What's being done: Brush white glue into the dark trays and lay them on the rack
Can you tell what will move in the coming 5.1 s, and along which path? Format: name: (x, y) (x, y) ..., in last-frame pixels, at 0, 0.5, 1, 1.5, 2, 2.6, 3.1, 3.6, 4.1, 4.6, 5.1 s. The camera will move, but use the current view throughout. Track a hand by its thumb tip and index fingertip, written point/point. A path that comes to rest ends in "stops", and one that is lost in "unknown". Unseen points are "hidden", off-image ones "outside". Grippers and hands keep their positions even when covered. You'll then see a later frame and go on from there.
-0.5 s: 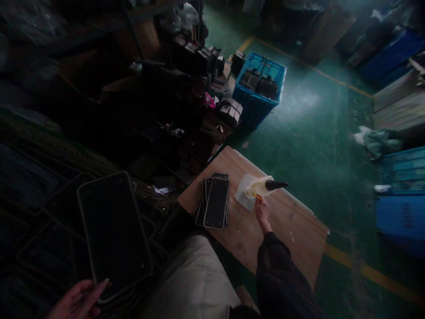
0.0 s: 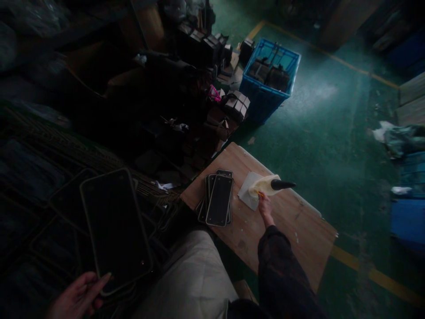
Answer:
yellow-handled glue brush: (260, 193) (258, 196) (258, 198) (263, 198) (227, 205) (76, 231) (65, 225) outside (37, 242) (29, 272) (75, 302)
dark rounded tray: (117, 230) (116, 229) (116, 229) (116, 229) (119, 228) (100, 252) (91, 259) (85, 261) (88, 260) stops
right hand: (259, 194)/(258, 193) (258, 197)/(257, 195) (259, 201)/(257, 198) (266, 200)/(264, 199) unknown

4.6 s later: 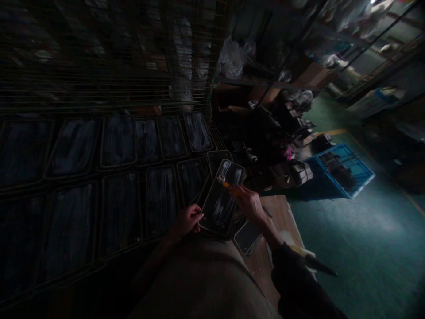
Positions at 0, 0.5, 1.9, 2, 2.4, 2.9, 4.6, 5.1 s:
yellow-handled glue brush: (227, 185) (232, 213) (236, 230) (232, 215) (233, 231) (263, 198) hidden hidden
dark rounded tray: (222, 197) (223, 197) (226, 195) (225, 195) (225, 196) (226, 198) hidden outside
right hand: (233, 193)/(228, 188) (244, 213)/(237, 210) (247, 233)/(239, 228) (244, 225)/(238, 218) (246, 237)/(238, 232) (267, 216)/(263, 205) unknown

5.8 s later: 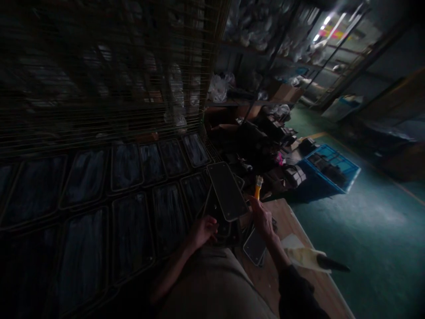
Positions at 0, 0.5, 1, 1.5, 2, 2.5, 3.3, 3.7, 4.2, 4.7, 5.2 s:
yellow-handled glue brush: (258, 191) (260, 199) (261, 198) (274, 194) (258, 207) (243, 183) (237, 222) (229, 214) (228, 175) (226, 218) (235, 183)
dark rounded tray: (227, 191) (233, 189) (231, 189) (240, 189) (230, 198) (225, 202) stops
left hand: (220, 224)/(215, 224) (229, 213)/(223, 213) (227, 216)/(220, 213) (222, 211)/(222, 214) (221, 215)/(219, 211) (213, 221)/(209, 223) stops
right hand: (254, 207)/(248, 198) (253, 217)/(250, 205) (253, 217)/(249, 207) (261, 206)/(259, 201) (255, 228)/(250, 216) (247, 190)/(242, 184) (245, 228)/(238, 226) (238, 210)/(232, 211) (231, 179)/(227, 176) (236, 216)/(229, 215) (243, 182)/(238, 181)

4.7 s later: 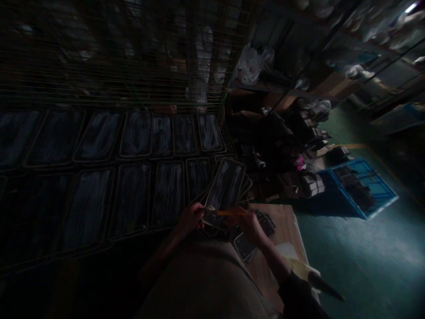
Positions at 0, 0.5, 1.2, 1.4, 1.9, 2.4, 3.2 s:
yellow-handled glue brush: (222, 213) (243, 178) (240, 195) (241, 190) (228, 230) (228, 212) (265, 191)
left hand: (205, 211)/(205, 212) (206, 211)/(206, 211) (206, 211)/(205, 211) (206, 212)/(205, 211) (208, 212)/(206, 212) (207, 213)/(207, 212) (215, 212)/(211, 212)
right hand: (234, 214)/(227, 211) (252, 180)/(247, 177) (249, 196)/(243, 192) (246, 197)/(240, 192) (239, 236)/(232, 232) (239, 211)/(233, 209) (260, 201)/(256, 193)

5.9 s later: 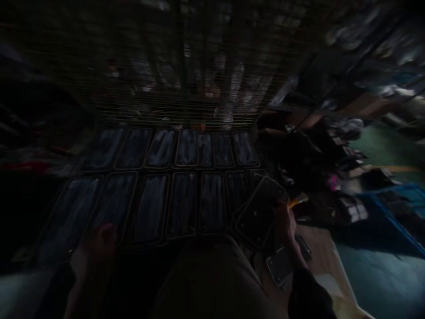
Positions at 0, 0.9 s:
dark rounded tray: (260, 211) (271, 213)

